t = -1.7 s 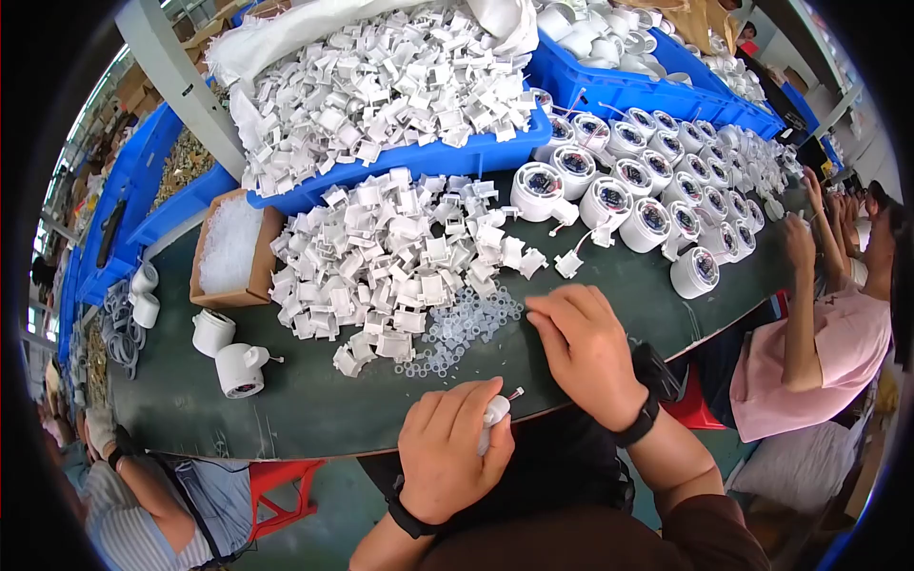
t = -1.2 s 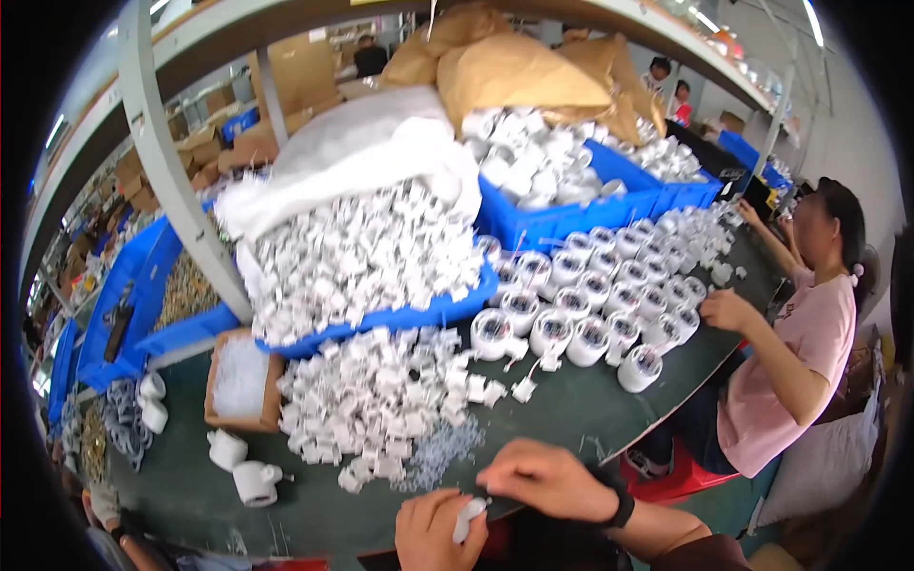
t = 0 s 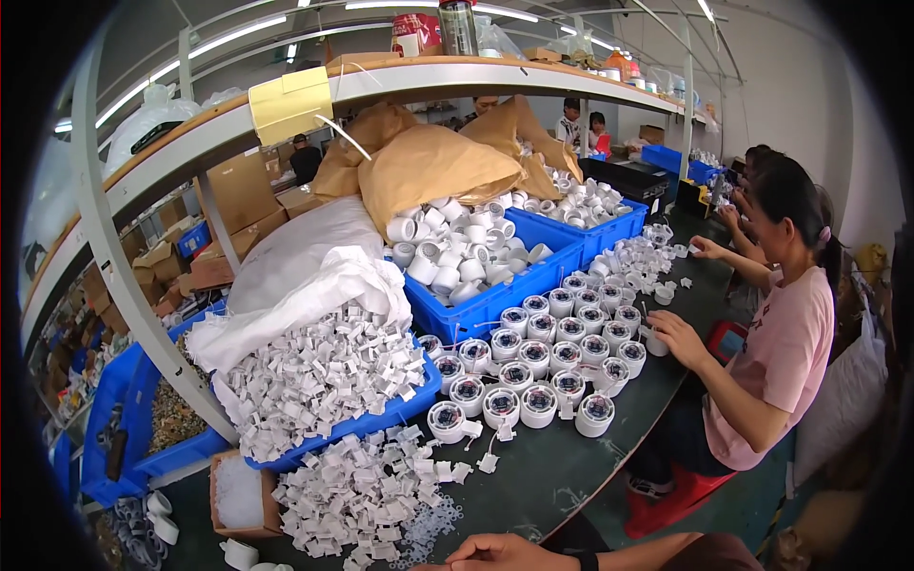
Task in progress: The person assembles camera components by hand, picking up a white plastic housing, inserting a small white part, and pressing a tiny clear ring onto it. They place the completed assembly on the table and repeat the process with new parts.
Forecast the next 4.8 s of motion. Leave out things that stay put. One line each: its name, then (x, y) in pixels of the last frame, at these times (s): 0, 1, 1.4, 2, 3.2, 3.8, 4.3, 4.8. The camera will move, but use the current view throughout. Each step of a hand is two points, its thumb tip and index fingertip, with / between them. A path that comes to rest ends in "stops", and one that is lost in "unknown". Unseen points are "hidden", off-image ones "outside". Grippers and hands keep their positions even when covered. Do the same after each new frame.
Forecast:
white camera housing: (594, 414) (590, 429) (463, 570) outside outside outside outside outside
small white plastic cover: (488, 463) (488, 463) (488, 463) (488, 463) (489, 470) (486, 555) outside outside
left hand: outside/(446, 568) outside outside/(456, 549) (486, 566)/(474, 551) (461, 569)/(465, 567) outside/(455, 565) outside/(443, 553) outside/(455, 562)
right hand: (458, 564)/(453, 564) (580, 448)/(590, 414) outside/(463, 570) (485, 570)/(473, 563) (504, 472)/(482, 463) (493, 570)/(467, 543) outside/(449, 559) outside/(456, 566)

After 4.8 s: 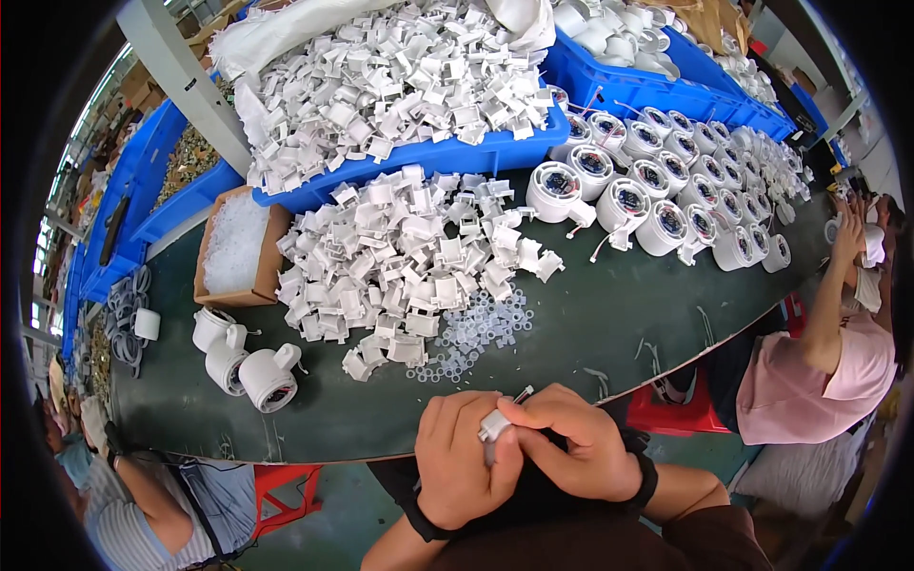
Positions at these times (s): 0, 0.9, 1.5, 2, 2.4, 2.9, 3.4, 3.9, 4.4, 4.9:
white camera housing: (269, 380) (269, 380) (269, 380) (269, 380) (250, 362) (156, 384) stops
white camera housing: (494, 440) (499, 430) (499, 437) (477, 456) (293, 391) (197, 375) stops
white camera housing: (623, 206) (623, 206) (623, 206) (623, 206) (621, 212) (618, 219) (565, 382) (505, 412) (501, 421) (496, 428)
left hand: (517, 430)/(500, 397) (513, 421)/(503, 399) (513, 418)/(503, 410) (485, 458)/(474, 449) (309, 391)/(285, 354) (230, 404)/(176, 381) (517, 446)/(497, 396) (516, 413)/(499, 378) (507, 410)/(505, 392) (503, 411)/(499, 395)
right hand: (517, 439)/(504, 407) (534, 413)/(526, 405) (523, 409)/(512, 398) (530, 411)/(523, 398) (634, 222)/(638, 178) (611, 246)/(630, 190) (552, 417)/(586, 335) (520, 447)/(528, 401) (532, 408)/(524, 396) (527, 410)/(520, 400)

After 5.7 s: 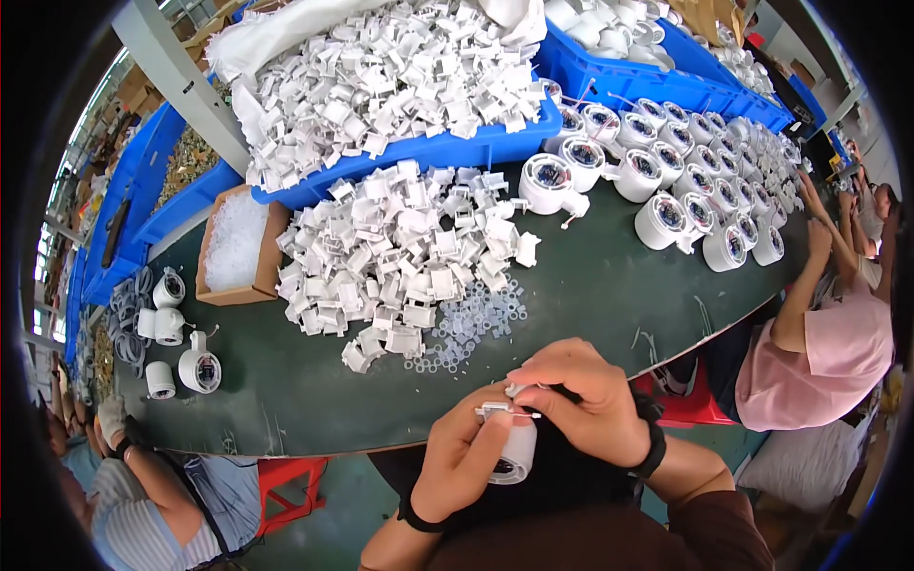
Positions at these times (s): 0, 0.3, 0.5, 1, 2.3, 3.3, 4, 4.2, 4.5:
white camera housing: (510, 447) (495, 451) (495, 449) (476, 416) (475, 434) (485, 423) (478, 429) (479, 429) (384, 440)
small white plastic cover: (516, 388) (513, 402) (515, 408) (493, 403) (463, 401) (494, 402) (489, 406) (488, 406) (407, 427)
left hand: (500, 416)/(519, 415) (496, 430)/(507, 425) (503, 433)/(510, 427) (477, 403)/(477, 369) (481, 414)/(482, 391) (497, 412)/(495, 386) (499, 414)/(483, 404) (497, 415)/(484, 410) (399, 434)/(380, 425)
right hand: (534, 388)/(520, 371) (525, 416)/(507, 386) (527, 424)/(504, 396) (504, 423)/(490, 381) (497, 403)/(494, 392) (526, 406)/(516, 398) (509, 402)/(499, 390) (510, 400)/(499, 391) (531, 350)/(528, 335)

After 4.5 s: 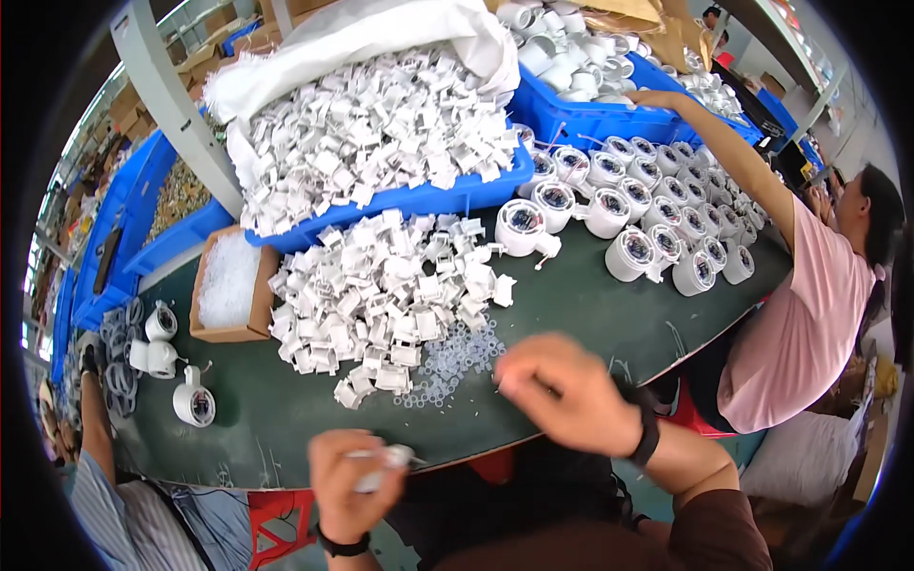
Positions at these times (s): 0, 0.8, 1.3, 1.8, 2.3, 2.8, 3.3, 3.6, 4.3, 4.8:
white camera housing: (377, 470) (215, 377) stops
white camera housing: (523, 137) (523, 137) (523, 137) (531, 177) (543, 254) (474, 453) (472, 447) (464, 439) (460, 447) (455, 461)
white camera housing: (520, 227) (528, 243) (572, 282) stops
white camera housing: (553, 204) (570, 249) (615, 277) stops
white camera housing: (537, 168) (544, 204) (576, 236) stops
white camera housing: (570, 166) (574, 171) (586, 199) stops
left hand: (391, 464)/(372, 456) (323, 426)/(286, 401) (325, 427)/(299, 404) (331, 419)/(314, 403) (344, 443)/(324, 423) (498, 479)/(463, 406) (481, 461)/(459, 411) (480, 453)/(459, 409) (458, 433)/(462, 418) (459, 443)/(456, 433)
right hand: (511, 380)/(507, 366) (519, 227)/(530, 195) (565, 192)/(563, 169) (517, 171)/(512, 138) (553, 305)/(561, 262) (518, 490)/(491, 502) (498, 449)/(485, 430) (494, 446)/(481, 437) (488, 433)/(487, 424) (517, 403)/(508, 381)

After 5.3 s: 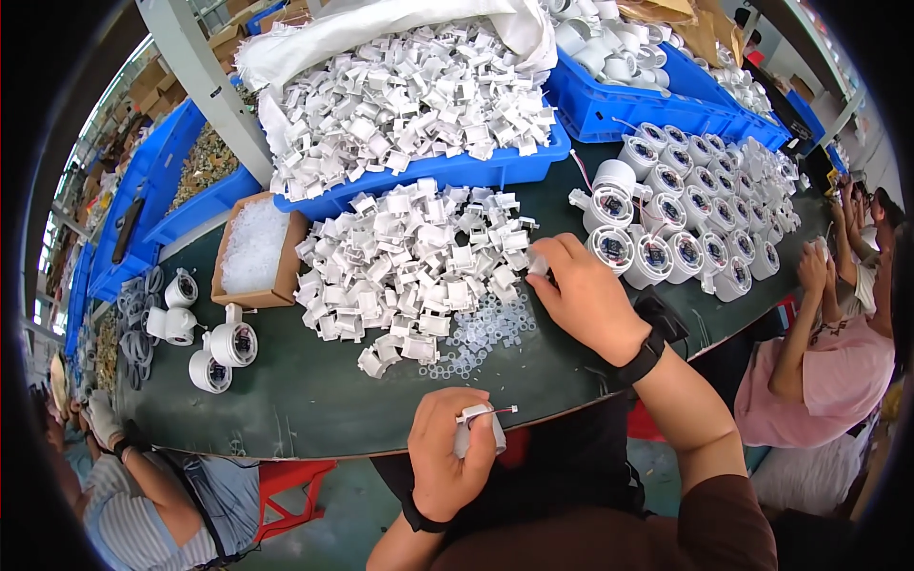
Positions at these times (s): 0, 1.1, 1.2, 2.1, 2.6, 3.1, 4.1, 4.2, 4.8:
white camera housing: (478, 434) (513, 444) (498, 437) (495, 426) (478, 441) (482, 438) (480, 446) (479, 446) (235, 378)
small white plastic cover: (537, 264) (540, 402) (551, 392) (498, 413) (486, 427) (493, 420) (503, 426) (502, 426) hidden
left hand: (484, 416)/(481, 406) (528, 425)/(529, 412) (513, 418)/(511, 405) (499, 431)/(493, 391) (491, 431)/(484, 405) (495, 426)/(489, 400) (506, 434)/(493, 424) (505, 434)/(492, 425) (340, 420)/(267, 386)
right hand: (540, 278)/(535, 250) (546, 414)/(533, 383) (549, 416)/(539, 377) (501, 436)/(505, 400) (520, 422)/(507, 412) (530, 343)/(533, 337) (512, 427)/(506, 412) (512, 427)/(504, 414) (600, 281)/(624, 240)

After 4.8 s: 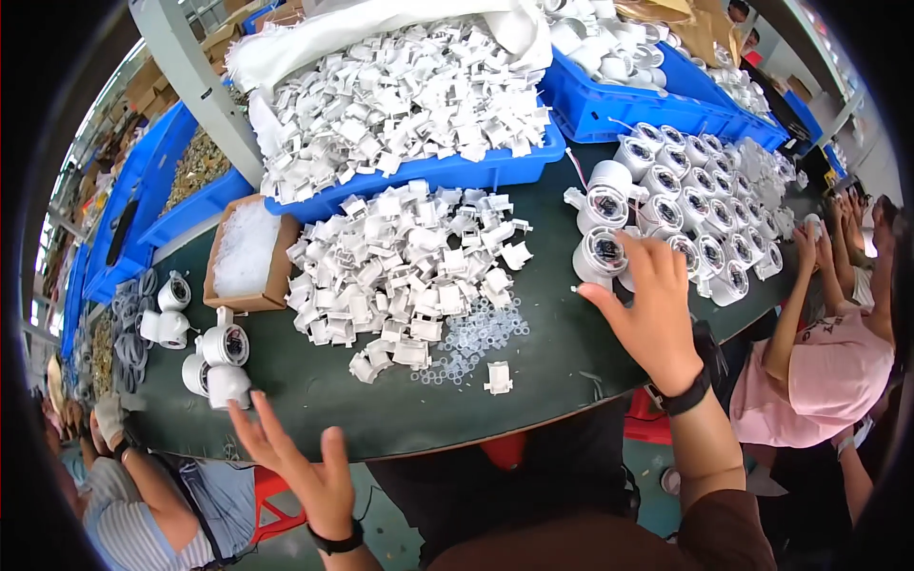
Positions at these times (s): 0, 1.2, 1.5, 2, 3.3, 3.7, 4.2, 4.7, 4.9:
white camera housing: (601, 256) (492, 471) (482, 447) (435, 459) (206, 393) stops
left hand: (335, 427)/(261, 393) (525, 498)/(473, 436) (496, 465)/(470, 413) (446, 454)/(439, 431) (404, 406)/(420, 373) (403, 371)/(431, 344) (373, 356)/(394, 327) (428, 370)/(438, 335) (433, 367)/(442, 332)
right hand: (598, 285)/(623, 244) (544, 452)/(533, 383) (520, 429)/(507, 414) (500, 444)/(480, 426) (540, 252)/(531, 237) (517, 294)/(506, 280) (516, 247)/(512, 240) (521, 269)/(529, 266) (533, 220)/(542, 219)

